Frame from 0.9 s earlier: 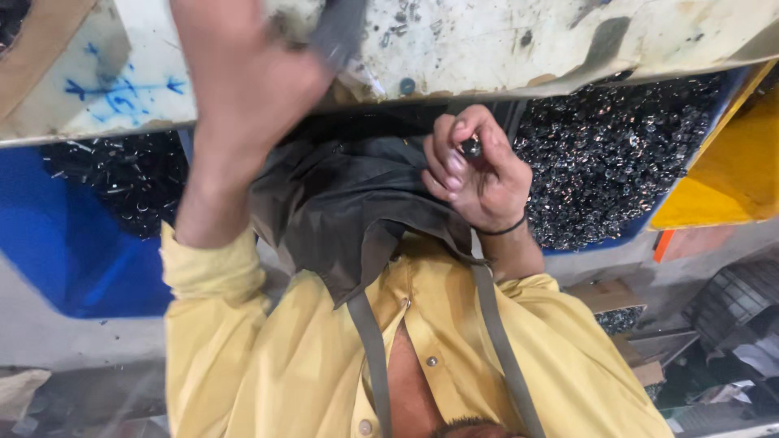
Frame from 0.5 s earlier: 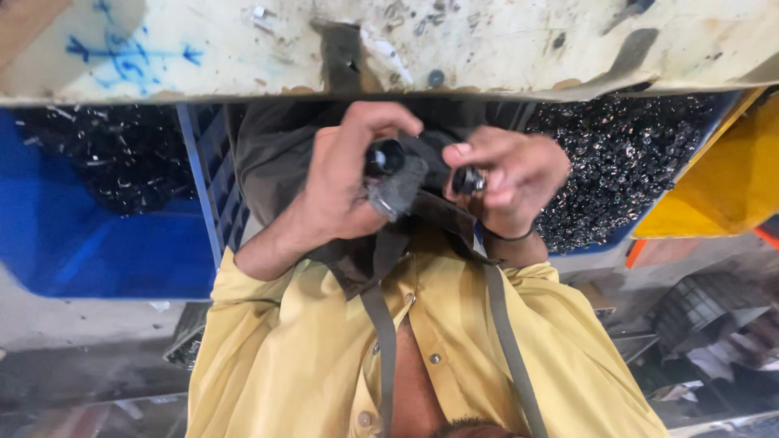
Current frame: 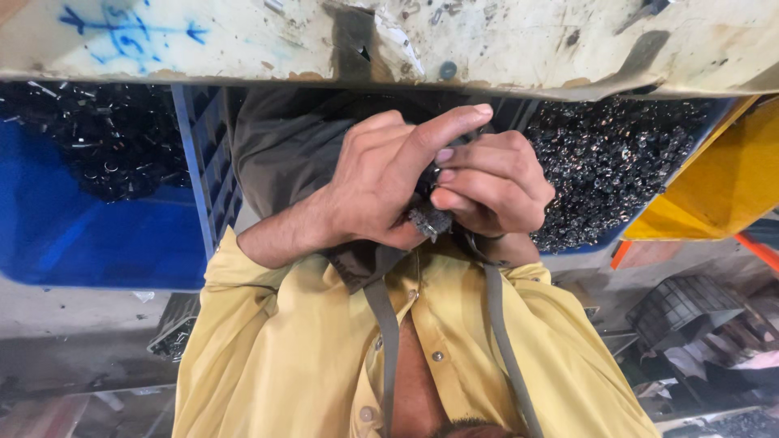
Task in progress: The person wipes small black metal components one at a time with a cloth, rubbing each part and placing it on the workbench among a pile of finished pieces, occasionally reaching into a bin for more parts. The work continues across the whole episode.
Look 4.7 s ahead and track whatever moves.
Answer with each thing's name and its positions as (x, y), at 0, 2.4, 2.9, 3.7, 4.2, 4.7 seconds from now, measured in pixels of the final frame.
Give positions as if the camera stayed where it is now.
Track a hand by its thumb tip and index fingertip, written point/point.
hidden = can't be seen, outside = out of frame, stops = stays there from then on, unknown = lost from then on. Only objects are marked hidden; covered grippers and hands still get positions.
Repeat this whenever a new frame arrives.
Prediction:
handful of small black round inserts: hidden hidden (588, 130) (626, 159) (659, 168) (640, 175)
right hand: (433, 199)/(453, 176) (592, 102)/(639, 108) (584, 113)/(614, 115) (683, 144)/(686, 131) (703, 168)/(706, 156) (692, 163)/(691, 151)

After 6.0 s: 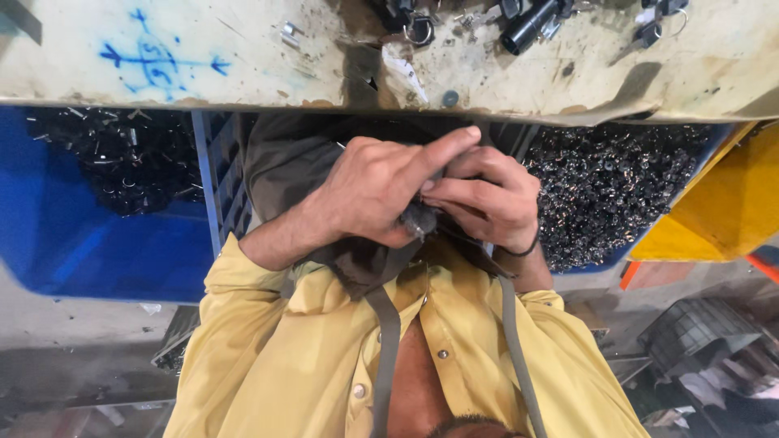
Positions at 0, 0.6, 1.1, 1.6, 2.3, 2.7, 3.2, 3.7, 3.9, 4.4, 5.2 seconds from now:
black lock barrel: hidden hidden (330, 82) (389, 166) (349, 167) hidden hidden hidden hidden hidden hidden
black lock barrel: hidden hidden hidden hidden hidden hidden outside (417, 145) hidden hidden hidden
handful of small black round inserts: (494, 179) (468, 161) (479, 158) (467, 186) (457, 142) (451, 119) (488, 98) (495, 105) (498, 109) (506, 118) (530, 106)
left hand: (414, 219)/(462, 134) (294, 121)/(254, 34) (347, 94)/(322, 11) (423, 185)/(419, 125) (331, 188)/(341, 114) (232, 38)/outside outside (424, 154)/(457, 71) (423, 171)/(482, 69) (184, 177)/(115, 83) (427, 112)/(430, 75)
right hand: (427, 198)/(433, 185) (497, 129)/(453, 136) (491, 136)/(489, 100) (477, 187)/(483, 173) (422, 178)/(402, 156) (467, 80)/(434, 74) (513, 80)/(491, 42) (440, 133)/(447, 130) (437, 150)/(439, 139) (549, 78)/(523, 66) (489, 115)/(497, 95)

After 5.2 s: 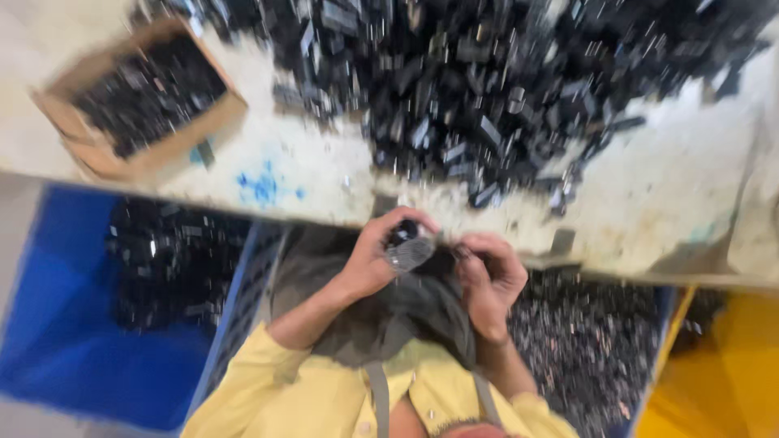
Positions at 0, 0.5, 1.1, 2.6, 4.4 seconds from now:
black lock barrel: (405, 231) (233, 157) (392, 253) hidden hidden
handful of small black round inserts: (494, 254) (503, 249) (470, 263) (469, 278) (455, 266)
left hand: (427, 248)/(429, 226) (255, 144)/(246, 132) (413, 256)/(411, 230) (286, 149)/(287, 130) (270, 132)/(242, 105)
right hand: (467, 256)/(471, 244) (500, 232)/(510, 209) (483, 252)/(468, 233) (489, 275)/(464, 254) (475, 270)/(461, 249)

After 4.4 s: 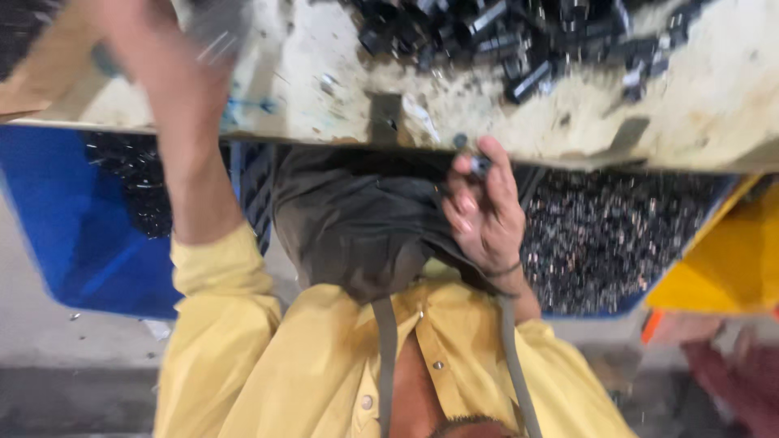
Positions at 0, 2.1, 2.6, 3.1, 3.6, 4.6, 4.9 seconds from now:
handful of small black round inserts: hidden hidden (523, 214) (520, 209) (517, 203) (459, 212) (456, 218)
left hand: outside (103, 88)/(116, 92) (454, 232)/(472, 204) (447, 258)/(495, 194) (307, 220)/(299, 162) (446, 226)/(449, 184) (444, 241)/(469, 163)

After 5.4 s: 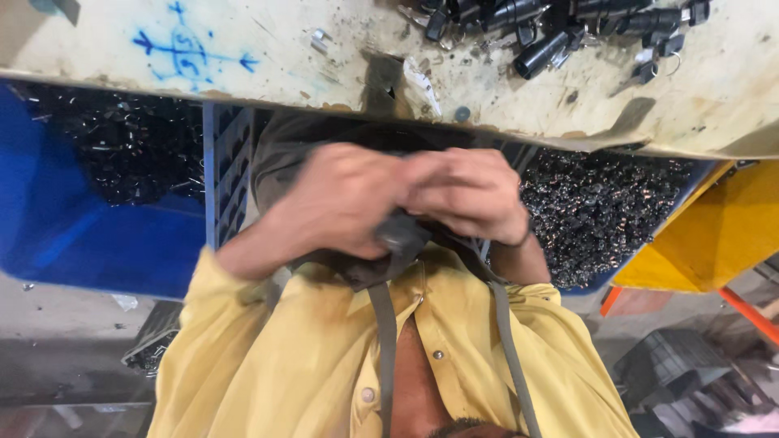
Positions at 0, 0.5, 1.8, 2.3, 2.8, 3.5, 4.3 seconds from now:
handful of small black round inserts: (474, 174) (490, 156) hidden (516, 135) (488, 148) (476, 188) hidden
left hand: (388, 245)/(450, 146) outside (406, 241)/(476, 140) (177, 119)/(102, 14) outside (417, 212)/(439, 189) (414, 245)/(477, 146)
right hand: (415, 206)/(417, 193) (538, 116)/(499, 90) (437, 206)/(442, 194) (554, 92)/(528, 68) (507, 161)/(511, 143) (481, 186)/(480, 177) (444, 219)/(440, 201)

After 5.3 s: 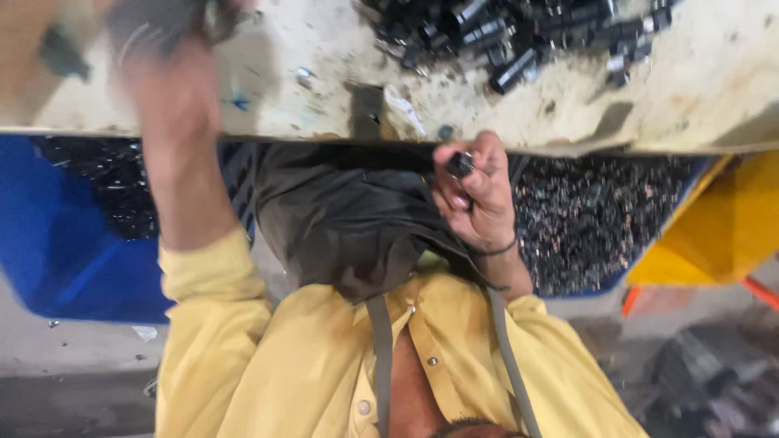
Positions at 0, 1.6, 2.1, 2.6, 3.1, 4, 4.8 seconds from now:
handful of small black round inserts: (460, 167) (473, 152) (500, 155) (525, 158) (490, 162) hidden (502, 161)
left hand: (198, 28)/outside (242, 35)/(207, 8) (441, 222)/(446, 156) (280, 210)/(274, 149) unknown
right hand: (477, 177)/(479, 167) (506, 142)/(464, 122) (437, 223)/(448, 210) (533, 161)/(526, 101) (516, 154)/(484, 130) (422, 224)/(414, 208) (532, 150)/(504, 128)

